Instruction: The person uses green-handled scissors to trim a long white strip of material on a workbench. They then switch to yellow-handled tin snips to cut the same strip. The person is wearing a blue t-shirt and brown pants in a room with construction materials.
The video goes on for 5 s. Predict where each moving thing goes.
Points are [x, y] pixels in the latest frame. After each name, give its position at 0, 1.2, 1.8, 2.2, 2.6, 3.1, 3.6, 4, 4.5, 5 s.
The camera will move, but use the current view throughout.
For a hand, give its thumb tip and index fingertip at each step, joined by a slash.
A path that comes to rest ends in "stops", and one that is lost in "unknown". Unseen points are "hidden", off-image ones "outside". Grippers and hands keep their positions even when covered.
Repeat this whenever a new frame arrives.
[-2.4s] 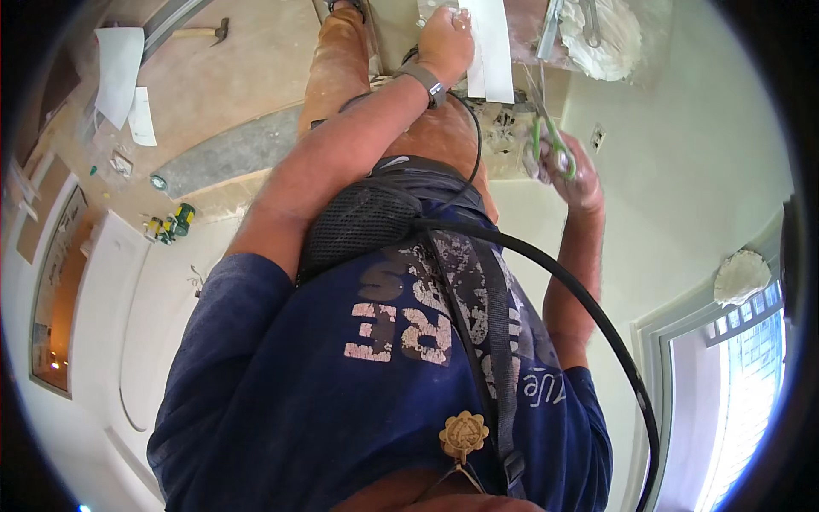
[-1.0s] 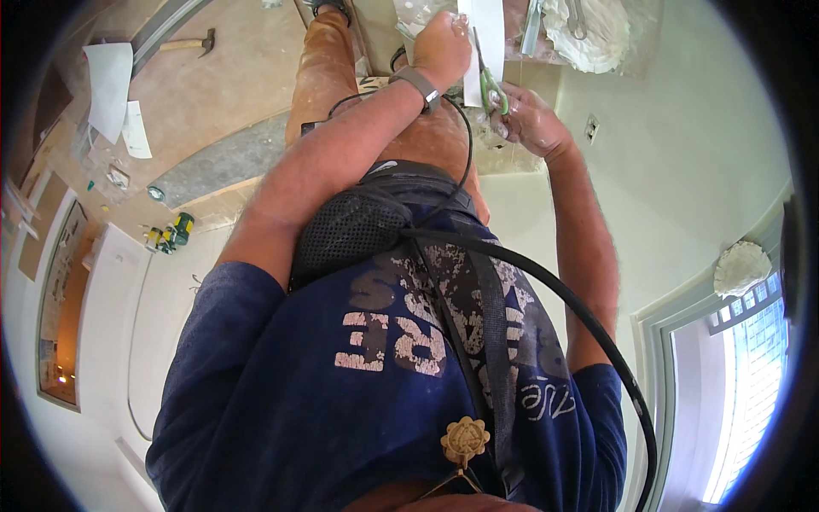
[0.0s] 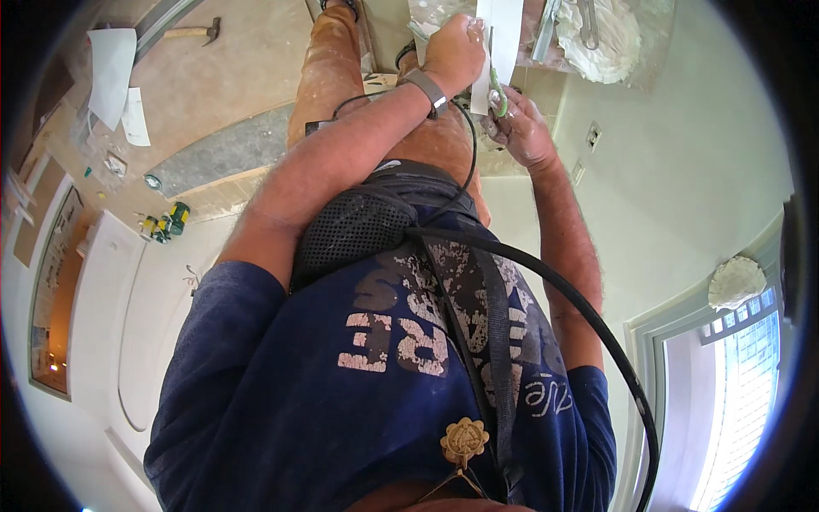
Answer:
green-handled scissors: [495, 79] [488, 73] [489, 69] [490, 70] [488, 72] [496, 83] [496, 82] [494, 79] [502, 73] [510, 69]
left hand: [478, 28]/[473, 30] [475, 26]/[469, 32] [478, 29]/[468, 33] [475, 31]/[470, 33] [474, 31]/[469, 33] [484, 21]/[475, 28] [480, 12]/[476, 17] [478, 10]/[477, 14] [484, 9]/[483, 13] [488, 8]/[486, 13]
right hand: [499, 95]/[480, 95] [492, 88]/[482, 102] [492, 84]/[477, 93] [494, 81]/[485, 100] [491, 87]/[476, 94] [504, 97]/[482, 100] [500, 97]/[479, 95] [496, 97]/[477, 96] [510, 80]/[482, 82] [530, 84]/[498, 85]

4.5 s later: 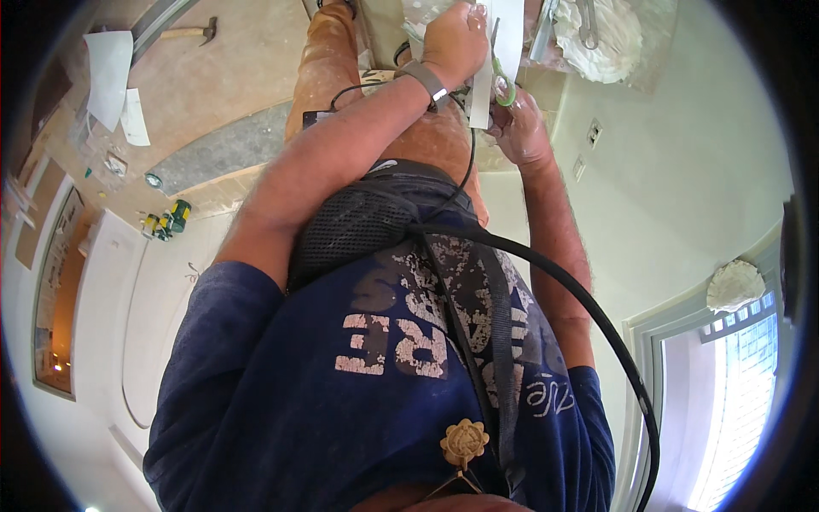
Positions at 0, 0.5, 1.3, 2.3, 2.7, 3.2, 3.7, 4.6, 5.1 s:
green-handled scissors: [499, 74] [508, 70] [524, 145] [494, 82] [511, 105] [537, 47] [596, 110] [716, 119] [562, 89]
long white strip: [504, 28] [509, 31] [497, 22] [490, 21] outside outside outside hidden hidden
left hand: [481, 8]/[480, 12] [485, 7]/[483, 12] [480, 21]/[473, 27] [470, 29]/[470, 37] [461, 33]/[456, 35] [483, 45]/[477, 55] [517, 22]/outside unknown
right hand: [507, 81]/[480, 83] [527, 86]/[495, 86] [536, 187]/[502, 151] [510, 101]/[491, 88] [527, 126]/[499, 107] [523, 68]/[525, 51] [587, 141]/[600, 111] [696, 133]/[715, 119] [541, 106]/[549, 70]

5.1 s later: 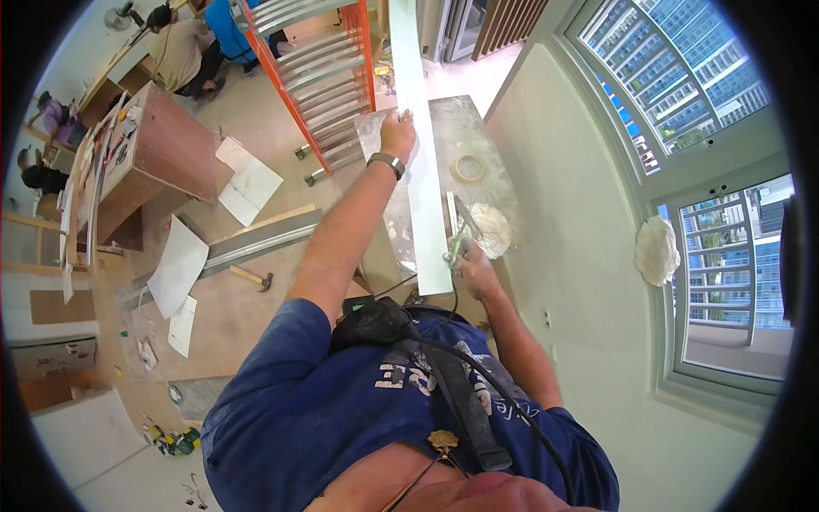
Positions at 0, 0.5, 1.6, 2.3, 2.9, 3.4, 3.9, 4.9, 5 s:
green-handled scissors: [456, 247] [434, 227] [449, 283] [450, 282] [449, 283] [448, 282] [449, 283] stops
long white strip: [416, 128] [414, 183] [425, 231] [427, 235] [427, 236] stops
left hand: [410, 112]/[407, 116] [421, 235]/[425, 242] [428, 242]/[434, 248] [429, 244]/[436, 252] [430, 245]/[436, 252] stops
right hand: [450, 256]/[450, 245] [432, 237]/[435, 229] [455, 293]/[445, 295] [461, 292]/[445, 293] [461, 292]/[443, 295] [464, 291]/[442, 294] [462, 294]/[442, 295] [461, 299]/[447, 301] [460, 300]/[446, 302]

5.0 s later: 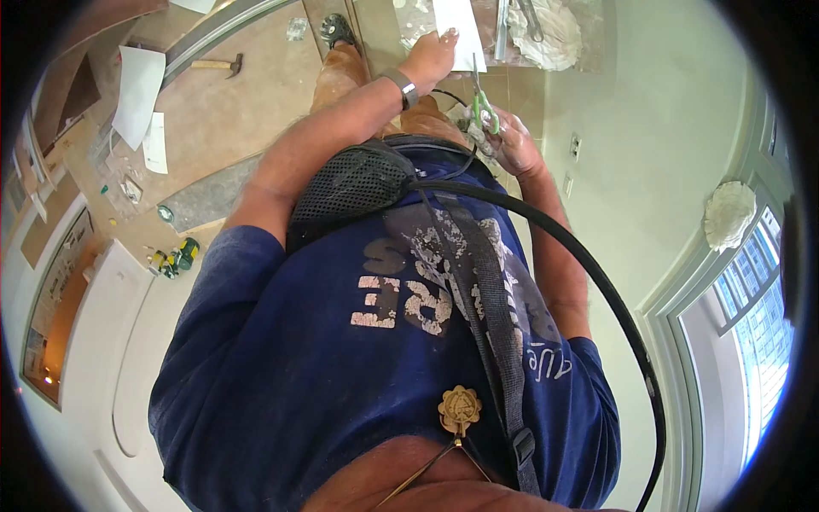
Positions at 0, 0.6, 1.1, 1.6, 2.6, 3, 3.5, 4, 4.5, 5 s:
right hand: [490, 119]/[469, 112] [490, 117]/[469, 110] [485, 116]/[469, 111] [494, 109]/[470, 104] [490, 111]/[468, 102] [480, 109]/[465, 105] [492, 105]/[469, 100] [487, 106]/[467, 101] [479, 106]/[460, 100] [489, 112]/[469, 98]

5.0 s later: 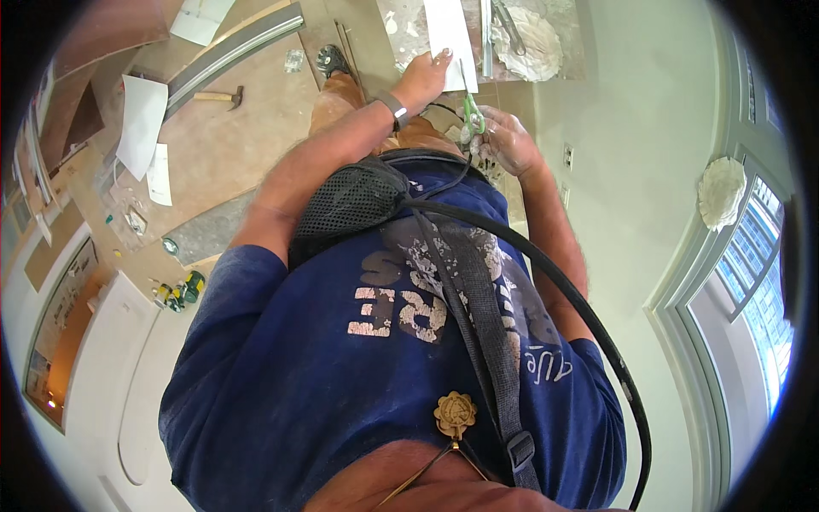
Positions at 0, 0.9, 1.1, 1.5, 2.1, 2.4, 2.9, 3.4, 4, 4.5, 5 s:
right hand: [482, 125]/[463, 115] [476, 118]/[461, 114] [473, 120]/[460, 116] [484, 114]/[461, 109] [471, 116]/[456, 112] [485, 112]/[461, 106] [486, 113]/[464, 104] [487, 106]/[464, 104] [477, 113]/[462, 110] [488, 113]/[462, 108] [485, 113]/[462, 105]

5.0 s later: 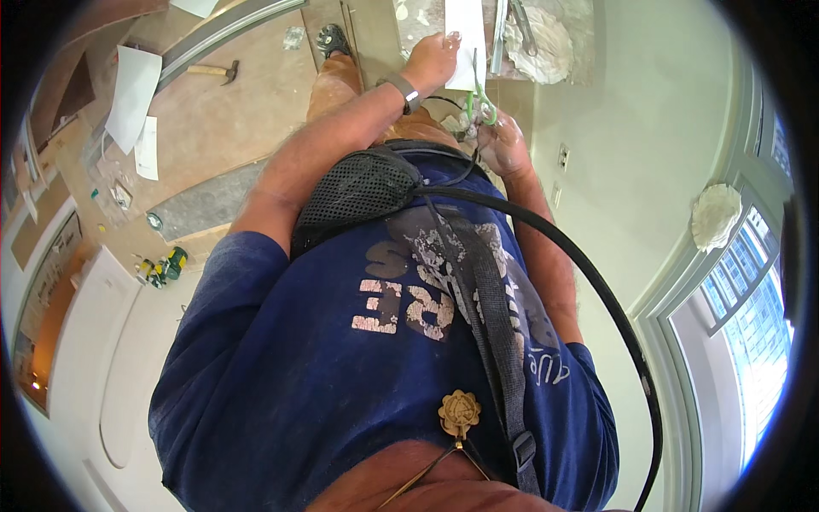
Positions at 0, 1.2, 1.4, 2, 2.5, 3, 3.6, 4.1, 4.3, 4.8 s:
green-handled scissors: [479, 91] [477, 89] [478, 86] [474, 91] [472, 89] [467, 79] hidden hidden hidden hidden
long white strip: [466, 28] [464, 28] [465, 28] [460, 32] [454, 16] outside stops
left hand: [459, 38]/[452, 51] [459, 38]/[450, 53] [460, 35]/[449, 50] [454, 40]/[445, 53] [453, 41]/[449, 56] outside outside [431, 27]/[440, 20] [379, 93]/[387, 95] [309, 282]/[315, 279]
right hand: [489, 111]/[466, 100] [490, 109]/[464, 97] [490, 111]/[466, 96] [482, 109]/[464, 101] [486, 103]/[463, 100] [479, 81]/[468, 84] [493, 69]/[482, 74] [496, 69]/[485, 75] [499, 73]/[488, 78] [507, 79]/[498, 92]

